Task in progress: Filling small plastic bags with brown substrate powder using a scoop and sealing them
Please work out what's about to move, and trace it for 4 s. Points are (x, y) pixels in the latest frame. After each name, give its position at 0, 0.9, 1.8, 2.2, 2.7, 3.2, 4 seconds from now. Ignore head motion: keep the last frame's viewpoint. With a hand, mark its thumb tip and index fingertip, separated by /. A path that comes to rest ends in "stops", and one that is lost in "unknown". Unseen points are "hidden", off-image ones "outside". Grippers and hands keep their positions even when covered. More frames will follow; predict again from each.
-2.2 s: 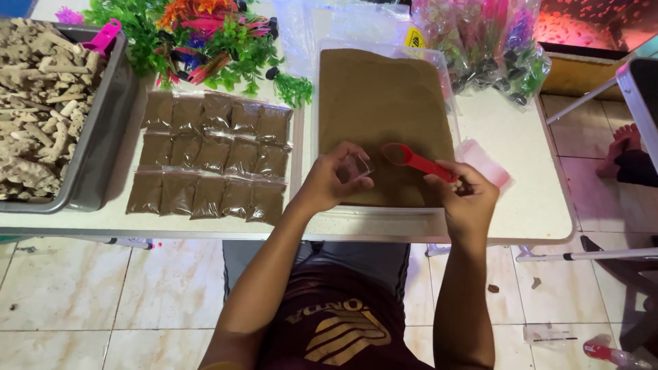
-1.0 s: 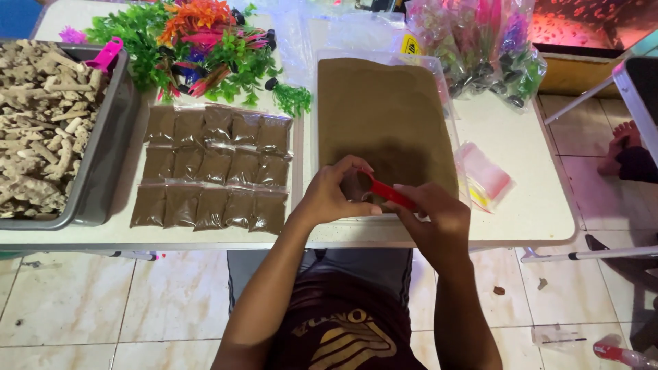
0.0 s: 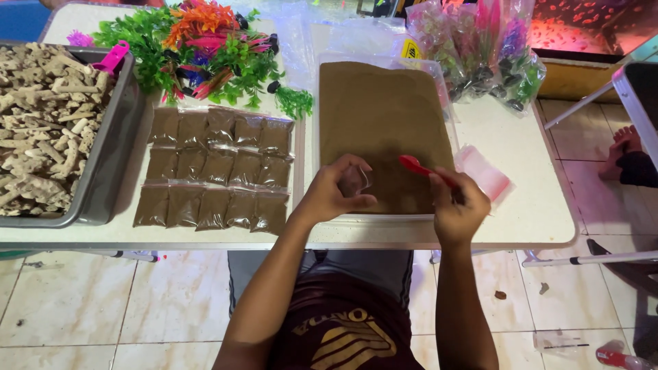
red plastic measuring scoop: (424, 171) (403, 181) (403, 181) (406, 175) (410, 173) (411, 172) (377, 173)
small clear zip bag: (353, 181) (329, 172) (346, 174) (348, 175) (350, 176) (351, 178) (350, 182)
left hand: (377, 203)/(369, 173) (319, 160)/(343, 150) (362, 199)/(354, 158) (369, 196)/(359, 161) (373, 195)/(360, 163) (375, 196)/(363, 168) (376, 199)/(364, 169)
right hand: (434, 173)/(438, 169) (414, 172)/(411, 174) (416, 169)/(412, 171) (429, 165)/(425, 164) (436, 165)/(431, 162) (449, 163)/(443, 162) (401, 165)/(398, 160)

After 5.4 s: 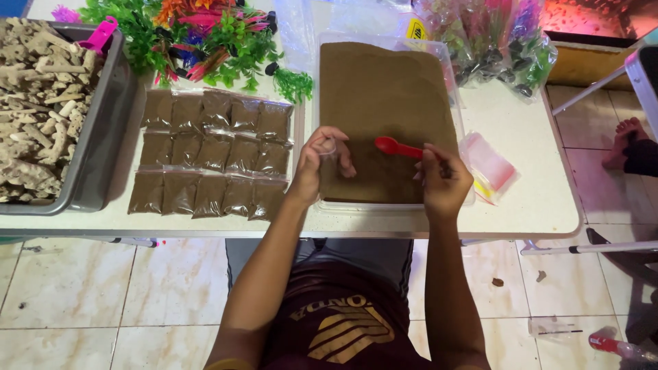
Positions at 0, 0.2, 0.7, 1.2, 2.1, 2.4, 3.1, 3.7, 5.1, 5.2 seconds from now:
red plastic measuring scoop: (402, 150) (398, 152) (396, 155) (384, 166) (394, 160) (394, 159) (405, 153) (381, 160) (386, 166) (386, 165)
small clear zip bag: (327, 159) (323, 159) (325, 160) (343, 160) (348, 161) stops
left hand: (305, 151)/(343, 137) (293, 149)/(339, 136) (306, 151)/(341, 142) (352, 170)/(355, 147) (360, 174)/(360, 151) (361, 173)/(360, 151) (370, 180)/(363, 155) (373, 183)/(364, 155) (362, 180)/(362, 155) (359, 181)/(361, 154)
right hand: (427, 152)/(426, 147) (423, 154)/(422, 147) (418, 154)/(417, 150) (402, 159)/(400, 160) (419, 152)/(414, 152) (420, 151)/(415, 150) (444, 147)/(437, 144) (414, 148)/(410, 148) (416, 171)/(414, 161) (416, 171)/(415, 161)

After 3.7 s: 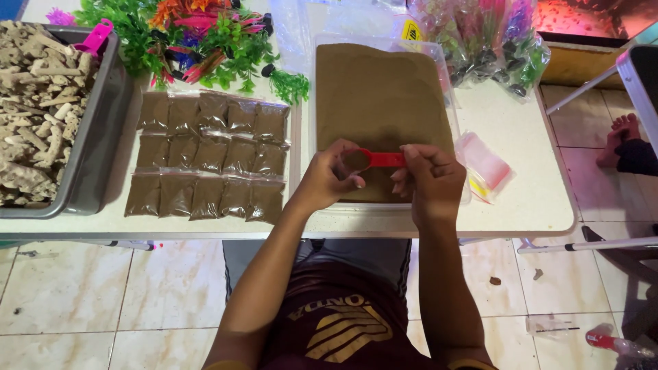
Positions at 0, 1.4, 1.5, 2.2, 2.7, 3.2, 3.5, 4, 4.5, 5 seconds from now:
red plastic measuring scoop: (377, 159) (381, 165) (381, 164) (399, 143) (383, 152) (374, 165) (372, 168) (375, 166) stops
small clear zip bag: (347, 169) (344, 165) (344, 165) (329, 169) (312, 163) (311, 163) (310, 163) (314, 169) (317, 172) (322, 175)
left hand: (369, 182)/(360, 155) (358, 179)/(358, 155) (355, 180)/(357, 154) (317, 163)/(348, 146) (276, 153)/(328, 137) (272, 153)/(324, 138) (273, 152)/(325, 138) (310, 172)/(331, 147) (346, 197)/(326, 161) (349, 198)/(327, 160)
right hand: (409, 147)/(405, 147) (411, 170)/(410, 160) (412, 170)/(410, 160) (433, 155)/(429, 148) (403, 154)/(404, 150) (390, 161)/(388, 158) (389, 163)/(387, 162) (397, 159)/(393, 159) (403, 157)/(399, 157) (406, 157)/(402, 157)

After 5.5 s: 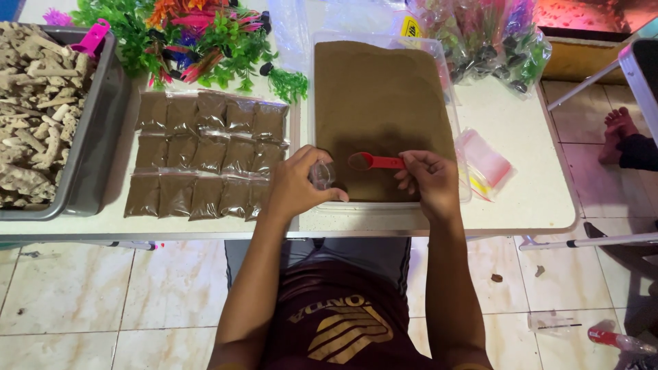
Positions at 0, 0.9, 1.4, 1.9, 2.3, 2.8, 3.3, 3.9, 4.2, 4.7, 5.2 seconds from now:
red plastic measuring scoop: (378, 161) (345, 172) (332, 173) (326, 174) (326, 173) (373, 154) (378, 154) (367, 168) (368, 168) (372, 165) (363, 169)
small clear zip bag: (322, 176) (321, 180) (314, 181) (311, 178) (309, 177) (290, 178) (297, 179) (305, 188) stops
left hand: (352, 199)/(329, 162) (351, 200)/(329, 165) (346, 200)/(329, 163) (343, 200)/(326, 163) (339, 197)/(324, 161) (265, 170)/(296, 148) (287, 178)/(304, 154) (330, 214)/(312, 177) (339, 220)/(314, 176) (334, 210)/(312, 178) (335, 207)/(313, 179)
right hand: (407, 155)/(403, 154) (372, 162)/(367, 160) (352, 165)/(348, 164) (343, 180)/(336, 170) (345, 184)/(336, 179) (395, 155)/(394, 149) (397, 153)/(395, 149) (385, 160)/(383, 160) (389, 157)/(387, 157) (395, 153)/(392, 153) (393, 157)/(388, 157)

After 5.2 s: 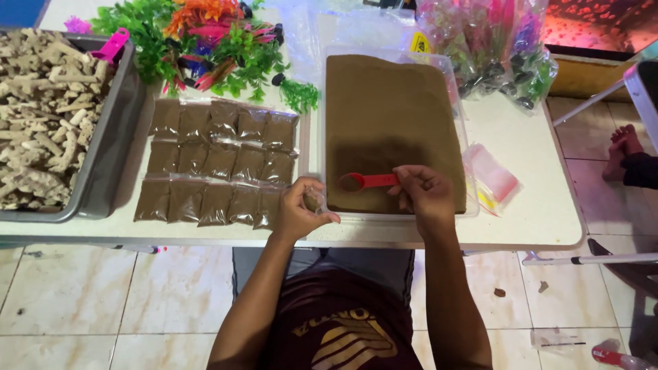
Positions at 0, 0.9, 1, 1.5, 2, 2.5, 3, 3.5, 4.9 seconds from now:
red plastic measuring scoop: (371, 181) (342, 192) (342, 193) (333, 194) (323, 202) (354, 183) (378, 177) (373, 186) (375, 183)
right hand: (401, 170)/(396, 169) (369, 177)/(365, 176) (368, 179)/(364, 178) (353, 186)/(350, 184) (335, 205)/(329, 201) (380, 192)/(377, 190) (396, 175)/(394, 170) (392, 177)/(389, 177) (401, 169)/(398, 169)

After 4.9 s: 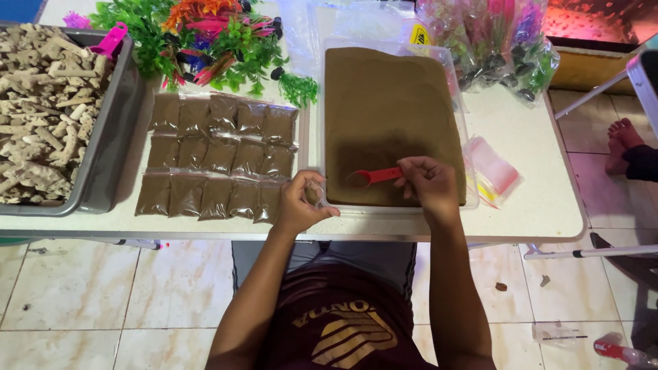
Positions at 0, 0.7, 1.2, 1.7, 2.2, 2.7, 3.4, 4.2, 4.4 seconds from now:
red plastic measuring scoop: (377, 176) (338, 184) (328, 190) (345, 182) (379, 161) (373, 174) (384, 168) (376, 169) (363, 175)
right hand: (403, 161)/(400, 162) (363, 172)/(359, 170) (341, 191)/(340, 185) (368, 189)/(360, 185) (393, 162)/(390, 158) (390, 167)/(388, 167) (407, 157)/(403, 157) (407, 159)/(402, 158) (394, 163)/(390, 163)

